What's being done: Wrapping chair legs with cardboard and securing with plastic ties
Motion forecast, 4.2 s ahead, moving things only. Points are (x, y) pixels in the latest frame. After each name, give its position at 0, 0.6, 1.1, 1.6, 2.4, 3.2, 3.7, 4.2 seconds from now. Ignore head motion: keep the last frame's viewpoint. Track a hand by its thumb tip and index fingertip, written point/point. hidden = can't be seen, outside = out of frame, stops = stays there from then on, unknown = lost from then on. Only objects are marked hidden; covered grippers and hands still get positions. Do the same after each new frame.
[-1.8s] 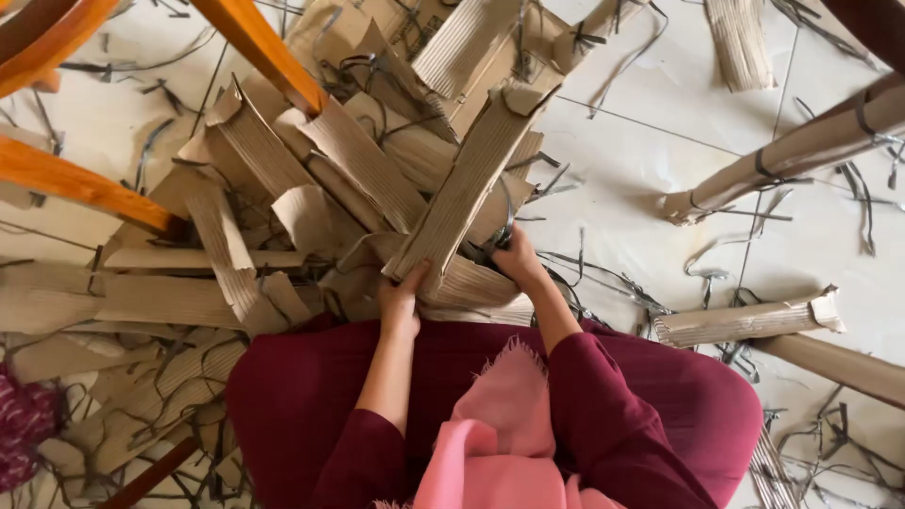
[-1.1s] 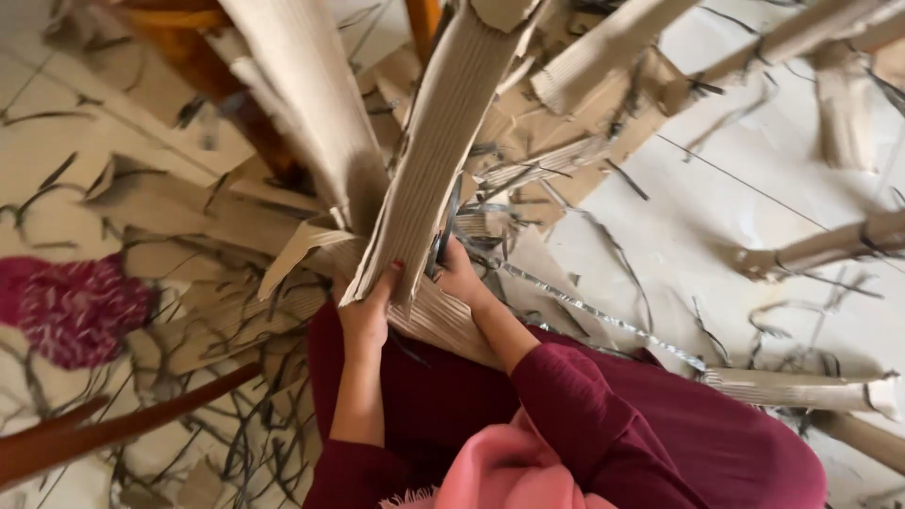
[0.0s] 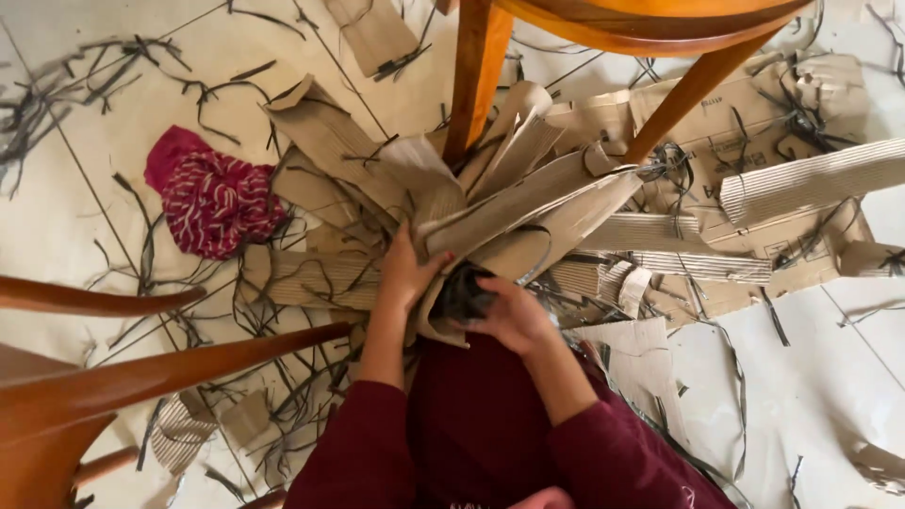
bundle of folded cardboard sleeves: (520, 201) (481, 149) stops
bunch of black plastic ties: (464, 293) (560, 311) stops
wide corrugated cardboard strip: (559, 233) (585, 233) stops
folded cardboard leg sleeve: outside outside outside outside outside outside (793, 410) (557, 270)
left hand: (453, 250)/(406, 220) (643, 421)/(666, 368) (886, 491)/outside outside outside outside (689, 472)/(745, 440) (502, 384)/(485, 327)
right hand: (476, 280)/(465, 280) (706, 411)/(715, 394) (898, 461)/outside outside/(897, 473) (863, 484)/(902, 506) outside outside outside

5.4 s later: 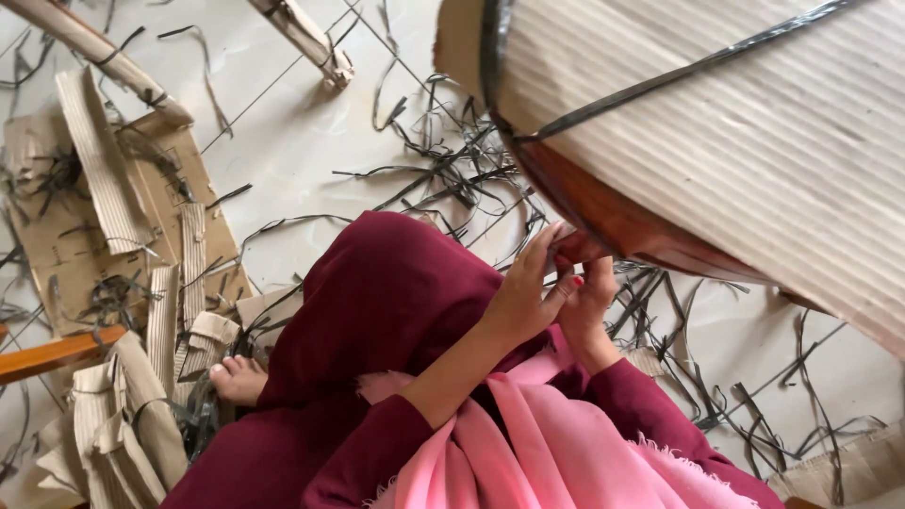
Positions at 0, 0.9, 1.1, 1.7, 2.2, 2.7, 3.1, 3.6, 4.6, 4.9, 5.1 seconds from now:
wooden chair with cardboard-covered seat: (721, 127) (625, 111) (611, 99) (643, 15) outside outside (336, 31) (269, 86) (107, 158) (66, 148) (76, 118)
left hand: (580, 279)/(557, 227) (418, 179)/(394, 148) (421, 182)/(394, 149) (416, 168)/(399, 138) (330, 78)/(343, 93) (233, 196)/(248, 213) (159, 299)/(188, 308) (136, 365)/(164, 361) (116, 426)/(129, 406) (42, 411)/(63, 379) (16, 417)/(43, 381)
right hand: (561, 257)/(571, 254) (420, 176)/(433, 172) (443, 282)/(435, 242) (641, 221)/(650, 228) (647, 191)/(648, 220) (552, 240)/(564, 249) (470, 235)/(486, 242) (415, 239)/(428, 238) (181, 199)/(216, 179) (127, 214)/(163, 191) (155, 179)/(199, 167)

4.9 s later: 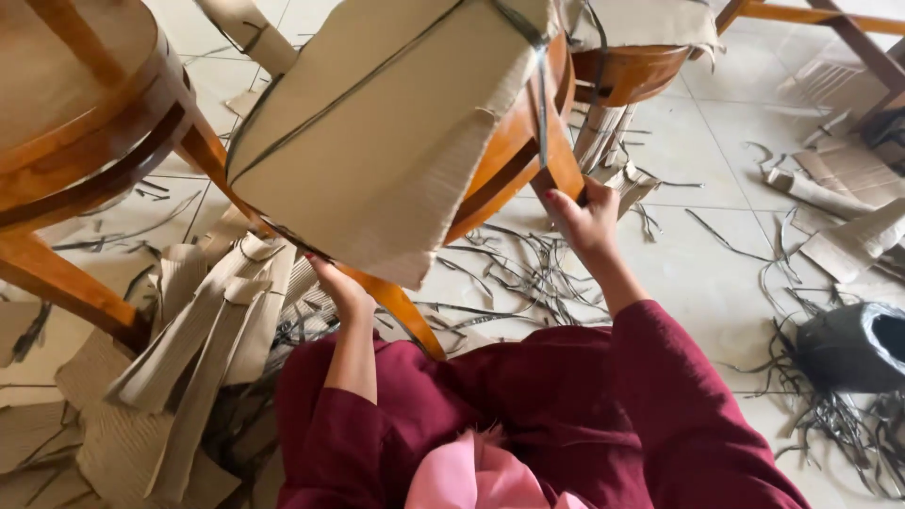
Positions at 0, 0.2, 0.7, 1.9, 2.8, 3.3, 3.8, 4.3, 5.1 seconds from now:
wooden chair with cardboard-covered seat: (396, 127) (414, 120) (404, 86) (496, 95) (464, 118) (460, 112) (507, 100) (499, 116) (510, 127)
left hand: (319, 232)/(322, 226) (319, 222)/(322, 217) (306, 190)/(310, 182) (311, 144)/(344, 155) (256, 193)/(292, 216) (263, 180)/(302, 193) (327, 182)/(353, 200) (349, 206)/(377, 235) (393, 206)/(414, 228)
right hand: (541, 192)/(554, 198) (561, 191)/(573, 203) (544, 171)/(555, 181) (551, 250)/(558, 258) (541, 270)/(549, 265) (546, 230)/(553, 230) (589, 206)/(595, 208) (612, 222)/(626, 209) (601, 231)/(606, 215)

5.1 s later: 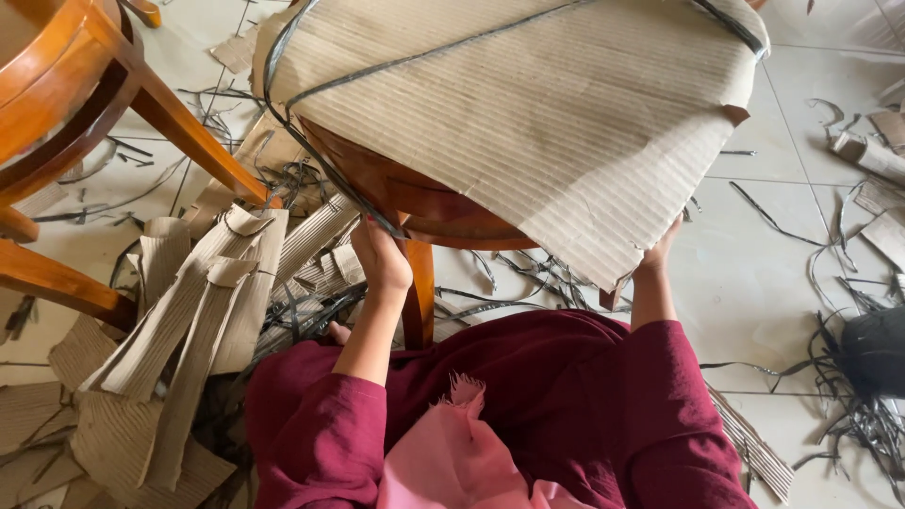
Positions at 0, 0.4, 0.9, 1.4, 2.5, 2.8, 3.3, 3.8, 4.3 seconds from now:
folded cardboard leg sleeve: (195, 368) (195, 368) (195, 368) (195, 368) (195, 368) (195, 368) (189, 359) (263, 286) (358, 311)
wooden chair with cardboard-covered seat: (523, 99) (553, 113) (535, 122) (524, 119) (479, 144) stops
left hand: (372, 211)/(400, 235) (403, 217)/(424, 239) (364, 176)/(389, 208) (347, 160)/(381, 164) (273, 377)/(273, 363) (233, 356)/(224, 342) (254, 348)/(229, 334) (268, 313)/(275, 315) (351, 311)/(352, 320)
right hand: (624, 231)/(632, 211) (641, 248)/(635, 223) (644, 246)/(614, 221) (586, 248)/(592, 250) (481, 316)/(485, 309) (430, 344)/(431, 336) (296, 303)/(290, 302) (363, 331)/(355, 314) (382, 326)/(393, 305)

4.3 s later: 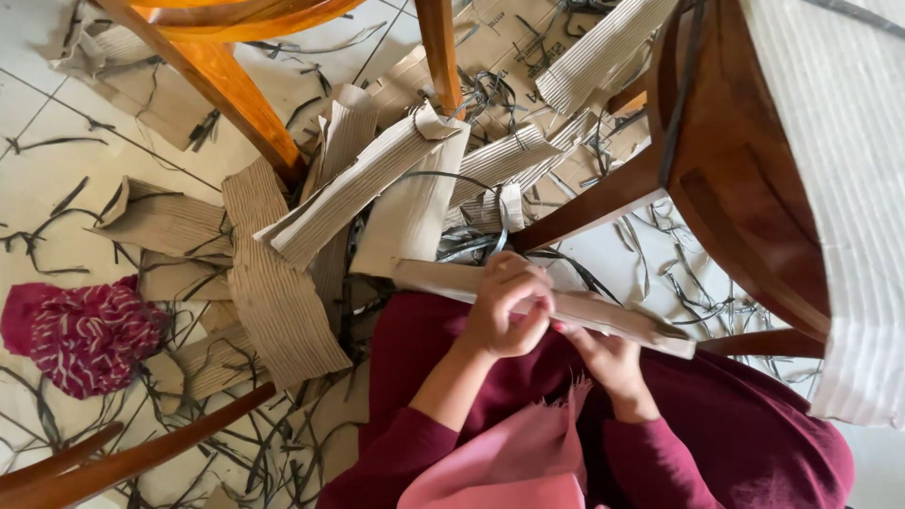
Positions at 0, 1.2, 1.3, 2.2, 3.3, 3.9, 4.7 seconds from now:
bunch of black plastic ties: (467, 246) (467, 246) (467, 246) (467, 246) (442, 254) (461, 254) (433, 255)
folded cardboard leg sleeve: (549, 304) (603, 225) (609, 221) (591, 218) stops
left hand: (545, 303)/(544, 314) (574, 257)/(564, 218) (575, 259)/(565, 216) (572, 249)/(553, 205) (430, 263)/(425, 252) (428, 244)/(429, 200) (431, 271)/(415, 275)
right hand: (545, 317)/(563, 297) (592, 246)/(617, 245) (590, 244)/(619, 240) (576, 269)/(611, 272) (451, 245)/(447, 232) (503, 263)/(498, 263) (449, 237)/(453, 231)

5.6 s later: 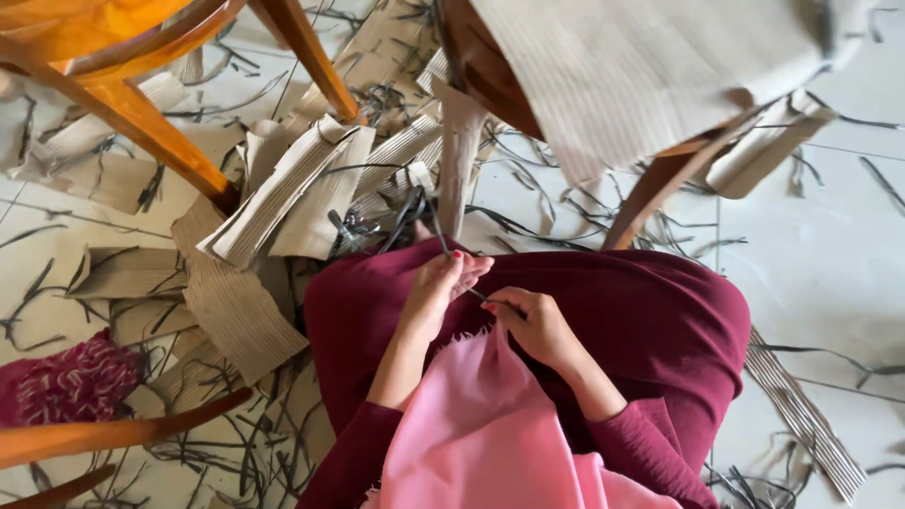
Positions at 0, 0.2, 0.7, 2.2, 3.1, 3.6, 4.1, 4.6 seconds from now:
folded cardboard leg sleeve: (457, 156) (457, 156) (457, 156) (457, 156) (465, 133) (457, 136) (461, 137) (466, 130)
single black plastic tie: (455, 266) (474, 293) (472, 268) (539, 217) (539, 190) (521, 160) (465, 113) (475, 143)
left hand: (460, 253)/(476, 263) (461, 251)/(485, 259) (469, 228)/(493, 235) (435, 190)/(437, 184) (479, 169)/(443, 130) (418, 134)/(443, 119) (427, 111)/(431, 94) (438, 124)/(444, 123)
right hand: (494, 301)/(483, 299) (513, 331)/(499, 333) (480, 313)/(462, 313) (555, 243)/(552, 235) (543, 206)/(541, 202) (534, 163)/(526, 169) (523, 160)/(515, 167) (494, 153)/(497, 148)

